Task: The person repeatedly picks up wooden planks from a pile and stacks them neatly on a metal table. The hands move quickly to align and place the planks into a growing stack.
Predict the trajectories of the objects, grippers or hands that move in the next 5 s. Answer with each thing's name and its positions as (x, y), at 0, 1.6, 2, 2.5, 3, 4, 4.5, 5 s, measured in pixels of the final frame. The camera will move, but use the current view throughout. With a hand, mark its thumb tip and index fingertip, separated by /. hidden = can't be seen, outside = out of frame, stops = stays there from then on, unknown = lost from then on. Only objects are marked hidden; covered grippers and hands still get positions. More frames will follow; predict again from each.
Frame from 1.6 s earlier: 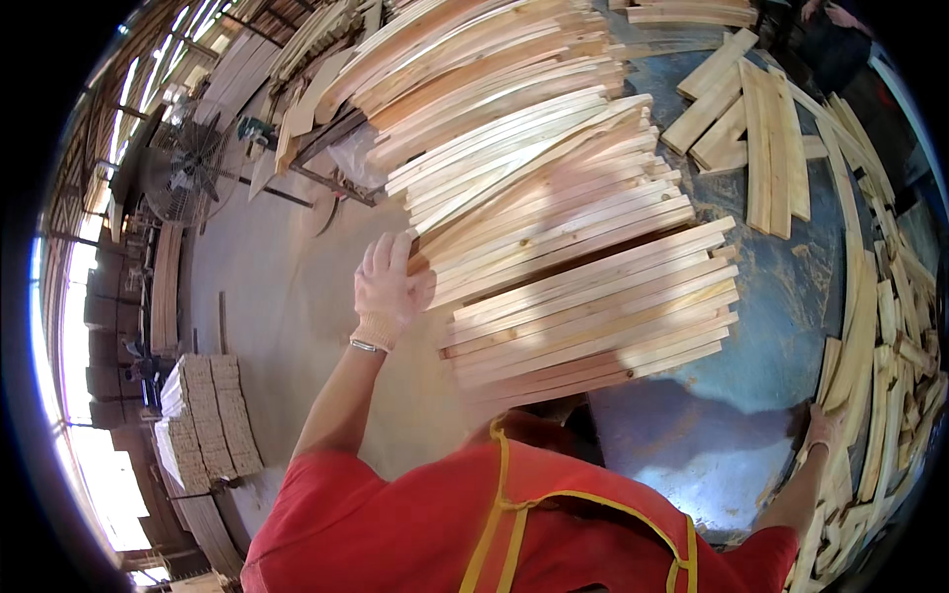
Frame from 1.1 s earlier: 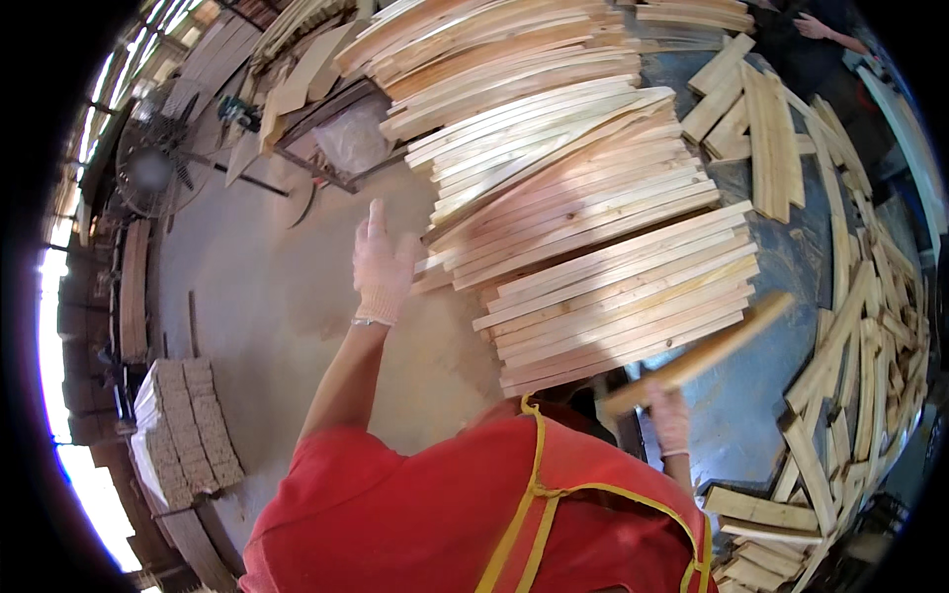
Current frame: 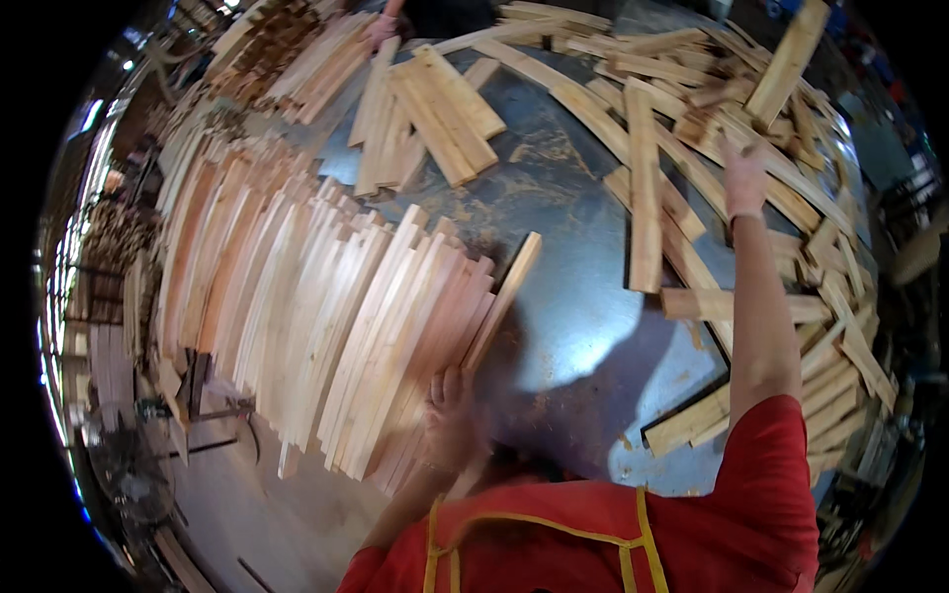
light wooden plank: (500, 307) (466, 372) (466, 372) (466, 372) hidden hidden hidden hidden
wide pale wooden plank: (642, 185) (652, 333) (615, 349) (523, 348) (486, 350) hidden hidden hidden
yellowish wooden plank: (786, 67) (713, 328) (632, 334) (535, 353) (497, 361) hidden hidden hidden
tan wooden plank: hidden (760, 288) (758, 316) (566, 382) (502, 379) hidden hidden hidden
long wooden plank: hidden hidden hidden (748, 349) (748, 349) (419, 296) (277, 313) (276, 342)
long pale wooden plank: hidden hidden hidden hidden hidden (576, 252) (576, 252) (588, 162)
left hand: (481, 407)/(468, 372) (609, 411)/(599, 351) (551, 433)/(541, 381) (505, 445)/(498, 415) (483, 414)/(464, 374) (360, 406)/(323, 376) (287, 383)/(259, 358) (486, 424)/(491, 401)
right hand: (709, 147)/(738, 143) (669, 371)/(685, 331) (725, 333)/(724, 292) (566, 332)/(578, 331) (516, 227)/(533, 208) (524, 342)/(508, 283) (417, 359)/(435, 342) (603, 241)/(626, 204)

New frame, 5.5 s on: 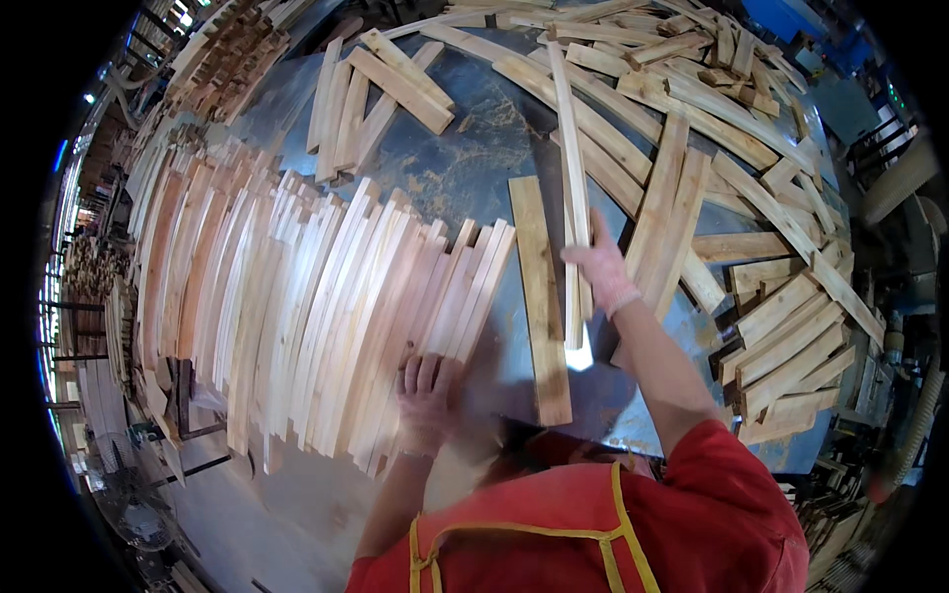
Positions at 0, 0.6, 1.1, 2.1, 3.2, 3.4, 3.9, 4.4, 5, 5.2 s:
long pale wooden plank: (572, 200) (494, 320) (502, 303) hidden hidden hidden hidden hidden hidden hidden
flat yellowish wooden plank: (540, 296) (537, 297) (513, 314) (504, 335) hidden hidden hidden hidden hidden hidden
pinkish wooden plank: (657, 197) (657, 197) (657, 197) (584, 269) (503, 329) (503, 329) (503, 329) hidden hidden hidden
knotted wooden plank: (672, 245) (672, 245) (672, 245) (658, 272) (521, 340) (521, 340) (521, 340) hidden hidden hidden
light brown wooden plank: hidden hidden hidden hidden (679, 181) (652, 165) (613, 328) (539, 338) (534, 346) (534, 346)
smooth tan wooden plank: hidden (567, 234) (567, 234) (567, 234) (567, 234) (567, 234) (567, 234) (567, 234) (567, 234) (536, 226)
knotted pale wooden plank: hidden hidden hidden (646, 204) (646, 204) (646, 204) (646, 204) (646, 204) (646, 204) (619, 221)
left hand: (454, 388)/(449, 362) (479, 392)/(465, 350) (488, 397)/(468, 355) (544, 389)/(535, 355) (504, 397)/(505, 373) (502, 399)/(502, 374) (515, 399)/(504, 364) (528, 405)/(528, 367) (531, 404)/(530, 376) (524, 406)/(531, 374)
right hand: (564, 257)/(583, 212) (538, 361)/(565, 318) (531, 387)/(517, 350) (641, 288)/(654, 266) (730, 228)/(735, 195) (700, 234)/(705, 192) (592, 363)/(624, 332) (674, 277)/(680, 257) (639, 189)/(635, 173) (611, 266)/(608, 213)

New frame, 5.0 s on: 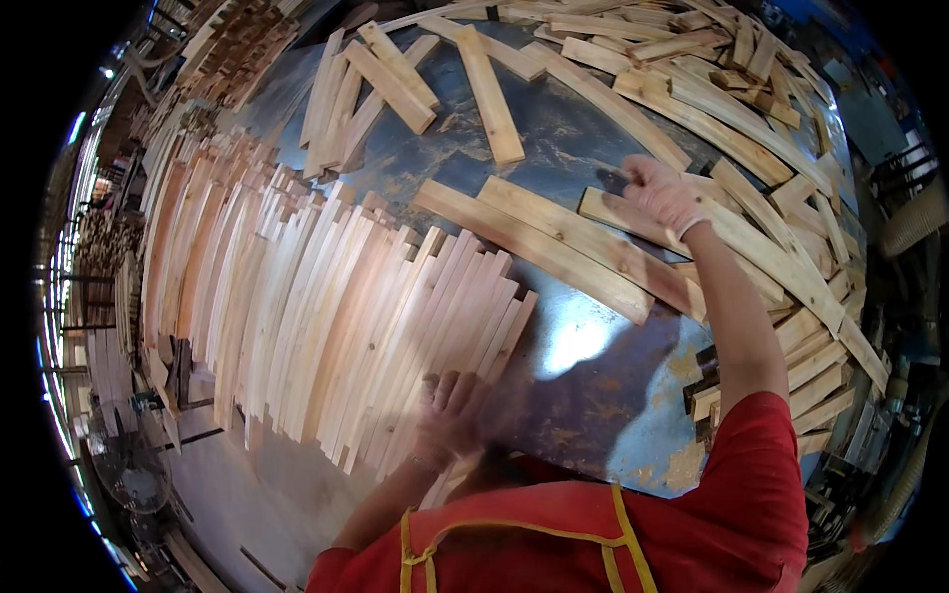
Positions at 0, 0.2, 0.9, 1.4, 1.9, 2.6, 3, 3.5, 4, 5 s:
smooth tan wooden plank: (534, 249) (506, 235) (569, 278) (542, 402) (509, 358) (507, 351) hidden hidden hidden hidden
knotted pale wooden plank: (593, 242) (584, 239) (580, 283) (548, 421) (522, 369) (521, 356) hidden hidden hidden hidden
knotted yellowish wooden plank: (675, 240) (675, 240) (675, 240) (675, 240) (686, 249) (616, 366) (515, 411) (580, 386) hidden hidden
bunch of pale wooden planks: hidden hidden hidden hidden (464, 342) (464, 342) (467, 382) (511, 379) (555, 338) (498, 356)
left hand: (486, 416)/(486, 389) (478, 417)/(486, 387) (489, 414)/(488, 374) (516, 491)/(514, 454) (494, 440)/(495, 409) (502, 436)/(503, 403) (360, 445)/(346, 431) (442, 456)/(441, 445) (519, 348)/(487, 319) (405, 379)/(416, 353)
right hand: (624, 200)/(623, 182) (586, 281)/(587, 224) (583, 355)/(609, 304) (526, 440)/(542, 410) (695, 278)/(728, 245) (628, 338)/(622, 338) (537, 396)/(562, 369) (570, 354)/(593, 326) (597, 333)/(609, 317) (547, 417)/(555, 384)

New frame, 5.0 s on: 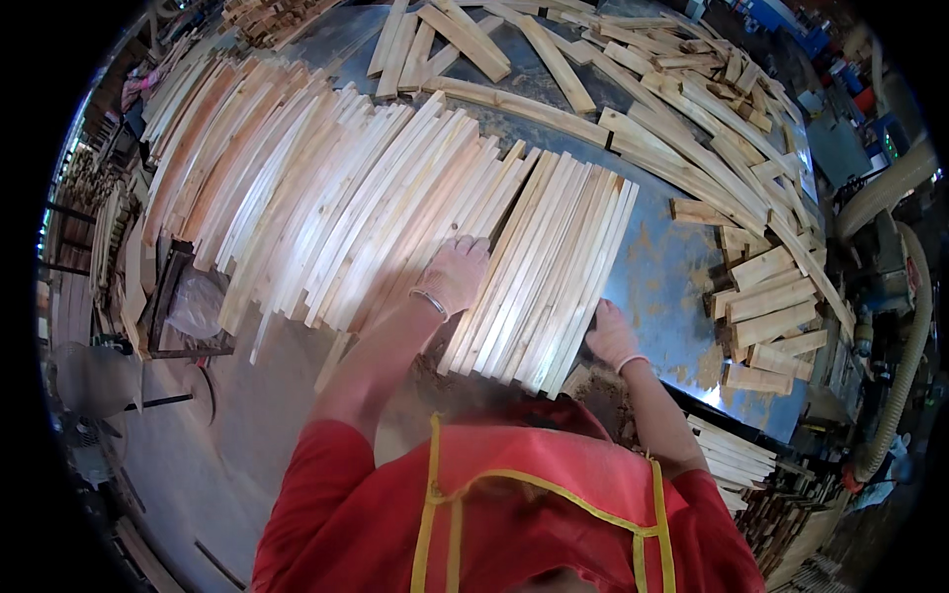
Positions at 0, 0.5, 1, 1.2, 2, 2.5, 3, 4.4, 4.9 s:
long wooden plank: (267, 230) (267, 230) (267, 230) (267, 230) (317, 167) (277, 140) (237, 122) hidden hidden
bunch of pale wooden planks: (541, 274) (551, 253) (528, 256) stops
left hand: (465, 277)/(478, 255) (570, 339)/(560, 290) (579, 293)/(567, 266) (585, 192)/(574, 180) (314, 248)/(278, 217) (272, 230)/(246, 211) (230, 191)/(216, 178) (296, 338)/(264, 314) (261, 344)/(266, 358)
right hand: (590, 325)/(596, 295) (602, 243)/(602, 230) (624, 185)/(617, 165) (648, 225)/(657, 213) (574, 301)/(601, 272) (575, 296)/(593, 273) (573, 295)/(589, 287) (572, 306)/(592, 294) (467, 287)/(479, 258)

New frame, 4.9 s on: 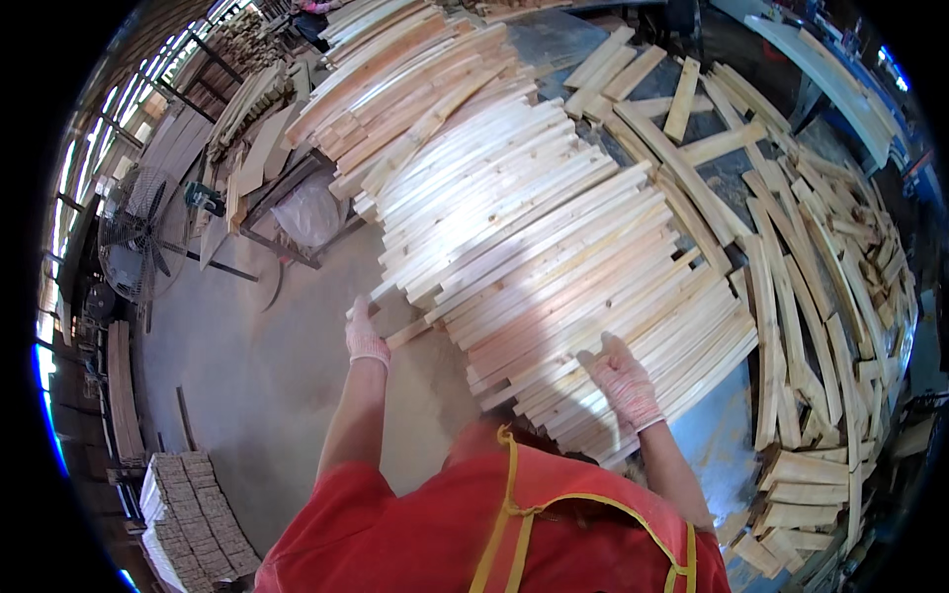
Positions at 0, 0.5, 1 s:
pale tan wooden plank: (426, 129) (419, 108) (419, 93)
left hand: (362, 298)/(358, 309) (402, 190)/(387, 165) (393, 152)/(383, 122)
right hand: (587, 361)/(608, 337) (574, 300)/(609, 278) (585, 310)/(621, 294)

